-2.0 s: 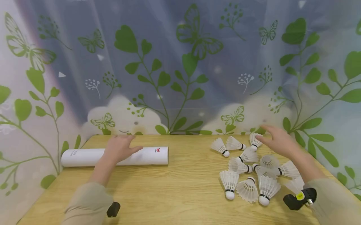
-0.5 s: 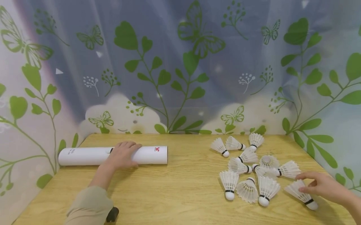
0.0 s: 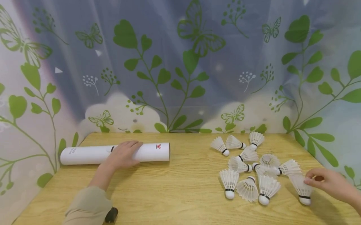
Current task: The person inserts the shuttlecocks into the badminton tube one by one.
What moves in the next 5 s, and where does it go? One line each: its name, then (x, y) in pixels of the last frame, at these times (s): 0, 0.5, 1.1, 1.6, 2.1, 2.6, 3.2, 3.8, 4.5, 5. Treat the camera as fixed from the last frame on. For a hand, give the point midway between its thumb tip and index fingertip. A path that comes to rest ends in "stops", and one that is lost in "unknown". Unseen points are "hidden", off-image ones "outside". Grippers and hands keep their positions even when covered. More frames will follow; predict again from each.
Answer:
white badminton tube: (115, 154) (126, 153) (137, 154) (144, 155) (147, 155) stops
white shuttlecock: (302, 189) (290, 164) (240, 148) (215, 140) (212, 141) (208, 143) hidden hidden hidden hidden
left hand: (144, 150) (153, 148) (164, 148) (170, 149) (175, 150) stops
right hand: (296, 176) (292, 160) (246, 146) (220, 139) (216, 140) (209, 145) (205, 149) stops

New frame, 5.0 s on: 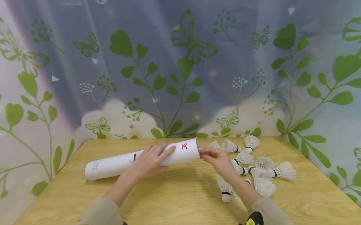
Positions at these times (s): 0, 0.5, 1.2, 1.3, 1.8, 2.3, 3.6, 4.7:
white shuttlecock: (264, 188) (264, 188) (264, 188) (264, 188) (264, 194) (268, 191) (239, 158) (207, 149)
right hand: (200, 152) (227, 151) (261, 168) (263, 171) (266, 183) (270, 183) (241, 153) (209, 147)

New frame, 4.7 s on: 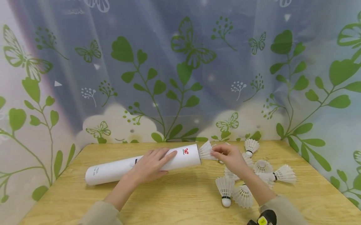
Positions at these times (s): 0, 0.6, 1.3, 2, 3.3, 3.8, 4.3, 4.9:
right hand: (209, 150) (200, 154) (198, 154) (197, 154) (237, 154) (259, 161) (266, 168) (262, 171)

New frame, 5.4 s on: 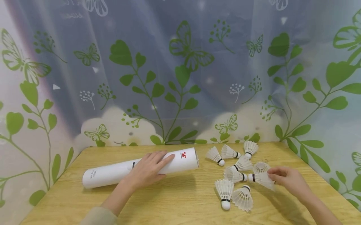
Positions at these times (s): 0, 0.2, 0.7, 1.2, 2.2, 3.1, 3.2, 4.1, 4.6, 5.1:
white shuttlecock: (261, 179) (258, 172) (235, 166) (215, 157) (202, 158) (201, 158) hidden hidden hidden hidden
right hand: (262, 171) (259, 164) (238, 157) (220, 151) (200, 154) (198, 154) (197, 154) (195, 156) (202, 156) (218, 159)

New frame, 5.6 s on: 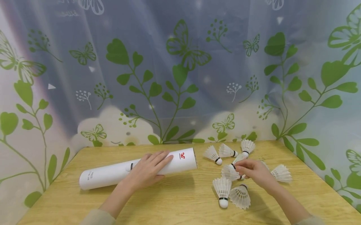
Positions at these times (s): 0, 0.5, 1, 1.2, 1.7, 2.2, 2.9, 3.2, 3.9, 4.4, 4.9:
white shuttlecock: (240, 196) (240, 196) (240, 197) (241, 197) (244, 193) (248, 189) (235, 169) (225, 163) (205, 159) (199, 159) (197, 159)
right hand: (232, 163) (239, 179) (238, 186) (239, 186) (244, 183) (249, 178) (239, 160) (230, 154) (210, 151) (203, 152) (199, 153)

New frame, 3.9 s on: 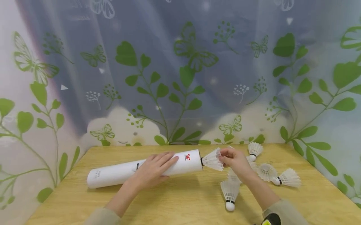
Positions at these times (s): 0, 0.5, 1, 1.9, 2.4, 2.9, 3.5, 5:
white shuttlecock: (212, 160) (207, 160) (205, 160) (202, 160) hidden hidden hidden hidden
white shuttlecock: (230, 194) (230, 194) (230, 194) (230, 194) (230, 194) (230, 194) (230, 194) (225, 185)
right hand: (216, 153) (209, 154) (205, 154) (200, 156) (199, 155) (199, 155) (210, 156) (228, 177)

